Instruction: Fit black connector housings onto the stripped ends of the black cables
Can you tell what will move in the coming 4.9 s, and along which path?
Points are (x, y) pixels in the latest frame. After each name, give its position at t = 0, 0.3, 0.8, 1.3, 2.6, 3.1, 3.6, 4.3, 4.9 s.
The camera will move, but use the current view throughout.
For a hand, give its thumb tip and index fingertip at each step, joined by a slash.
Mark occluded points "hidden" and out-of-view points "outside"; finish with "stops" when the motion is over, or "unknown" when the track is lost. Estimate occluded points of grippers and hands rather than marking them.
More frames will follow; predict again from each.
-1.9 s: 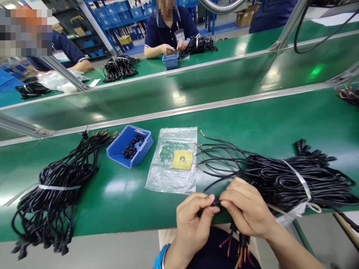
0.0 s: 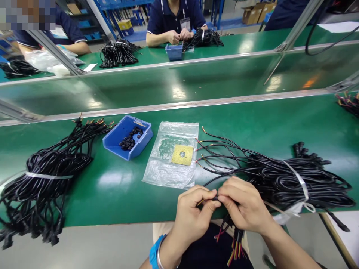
left hand: (218, 200)/(218, 200) (216, 197)/(216, 196) (220, 200)/(220, 197) (210, 199)/(206, 188) (208, 195)/(204, 184) (203, 200)/(205, 184) (216, 214)/(225, 197) (225, 210)/(228, 198) (235, 220)/(239, 210)
right hand: (222, 194)/(219, 200) (221, 192)/(217, 196) (223, 193)/(220, 198) (223, 192)/(221, 198) (222, 197)/(217, 198) (222, 197)/(216, 200) (277, 250)/(265, 251) (257, 225)/(238, 218) (273, 240)/(243, 246)

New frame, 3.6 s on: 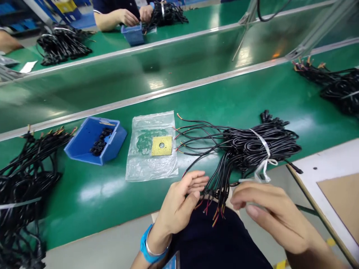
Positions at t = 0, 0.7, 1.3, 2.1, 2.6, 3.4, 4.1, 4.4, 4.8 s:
black cable with stripped end: hidden hidden hidden hidden hidden hidden hidden (205, 162) (205, 171)
left hand: (198, 192)/(205, 174) (206, 186)/(208, 175) (215, 192)/(218, 182) (241, 214)/(247, 194) (220, 205)/(226, 192) (196, 178)/(187, 154) (183, 179)/(167, 155) (182, 177)/(166, 155) (182, 179)/(162, 157)
right hand: (247, 204)/(238, 208) (235, 190)/(221, 189) (244, 198)/(223, 210) (251, 197)/(245, 185) (212, 152)/(213, 157) (211, 148)/(204, 138) (217, 160)/(214, 154) (215, 156)/(210, 149) (206, 163)/(203, 163)

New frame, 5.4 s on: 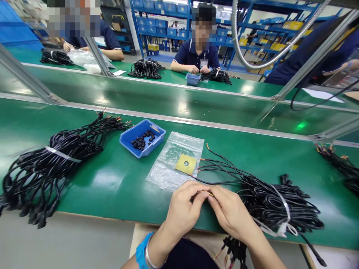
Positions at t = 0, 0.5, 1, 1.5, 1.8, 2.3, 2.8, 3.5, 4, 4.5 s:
black connector housing: hidden hidden hidden hidden hidden (182, 180) (187, 172) (199, 195) (205, 197) (204, 197)
black cable with stripped end: (210, 193) (218, 192) (213, 196) (214, 201) (222, 198) (216, 205) (211, 211) (219, 201) stops
left hand: (205, 194)/(210, 189) (200, 179)/(202, 182) (207, 192)/(212, 192) (135, 144)/(138, 144) (137, 142)/(138, 143) (184, 184)/(180, 177) (187, 174)/(187, 166) (200, 194)/(200, 189) (204, 199)/(203, 192) (203, 201)/(202, 193)
right hand: (211, 195)/(205, 193) (219, 195)/(216, 200) (213, 200)/(210, 193) (213, 202)/(211, 201) (220, 199)/(219, 199) (217, 204)/(211, 201) (212, 211)/(208, 210) (221, 204)/(219, 202) (224, 204)/(221, 201) (224, 205)/(221, 204)

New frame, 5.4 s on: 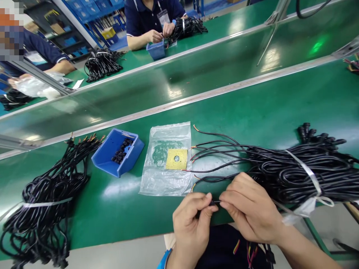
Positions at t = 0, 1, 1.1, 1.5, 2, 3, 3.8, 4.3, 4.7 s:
black cable with stripped end: (212, 179) (212, 179) (212, 179) (212, 179) (212, 179) (212, 179) (212, 175) (215, 195) (206, 200)
left hand: (211, 205)/(215, 201) (215, 207)/(213, 202) (216, 207)/(216, 203) (220, 207)/(219, 203) (224, 208)/(221, 201) (208, 201)/(195, 186) (234, 257)/(244, 243) (201, 203)/(200, 190) (188, 209)/(195, 204)
right hand: (226, 203)/(223, 207) (223, 198)/(219, 200) (223, 199)/(221, 204) (223, 201)/(221, 207) (225, 199)/(220, 206) (225, 203)/(219, 205) (214, 180)/(208, 174) (220, 205)/(208, 205) (211, 208)/(205, 208)

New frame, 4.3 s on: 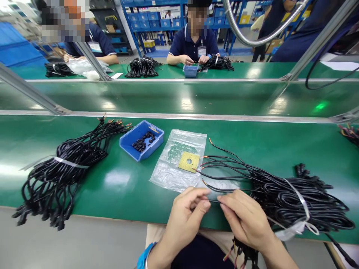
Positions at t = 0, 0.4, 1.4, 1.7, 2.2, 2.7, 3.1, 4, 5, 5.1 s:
black connector housing: hidden hidden (183, 161) (189, 173) (201, 197) (205, 199) (205, 198) (215, 206) stops
black cable with stripped end: (219, 201) (209, 203) (211, 202) (210, 203) (222, 204) (223, 203) (222, 201) (219, 209) stops
left hand: (209, 201)/(209, 191) (198, 202)/(204, 201) (178, 160)/(186, 157) (192, 163)/(207, 156) (202, 201)/(198, 193) (205, 202)/(204, 191) (206, 203)/(205, 192) (214, 208)/(218, 203) (216, 208)/(220, 206) (217, 210)/(221, 207)
right hand: (225, 206)/(216, 203) (216, 209)/(209, 208) (219, 205)/(212, 204) (218, 205)/(212, 204) (229, 204)/(225, 200) (229, 202)/(228, 200) (228, 200)/(227, 199) (226, 204)/(222, 209) (225, 204)/(223, 214) (224, 205)/(224, 216)

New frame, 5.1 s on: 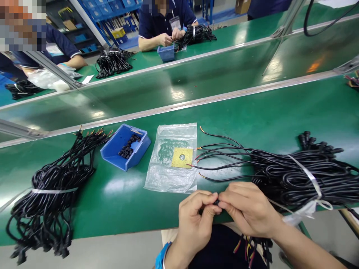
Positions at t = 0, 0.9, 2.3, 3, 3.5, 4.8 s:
black connector housing: hidden hidden hidden (165, 163) hidden (204, 200)
black cable with stripped end: (216, 180) (216, 180) (217, 194) (214, 193) (216, 193) (217, 201)
left hand: (218, 205)/(221, 202) (212, 202)/(203, 184) (125, 145)/(132, 143) (165, 166)/(164, 160) (185, 158)/(195, 147) (203, 204)/(201, 196)
right hand: (224, 200)/(226, 212) (226, 195)/(225, 202) (220, 198)/(213, 196) (219, 196)/(213, 194) (223, 197)/(216, 196) (219, 199)/(212, 205)

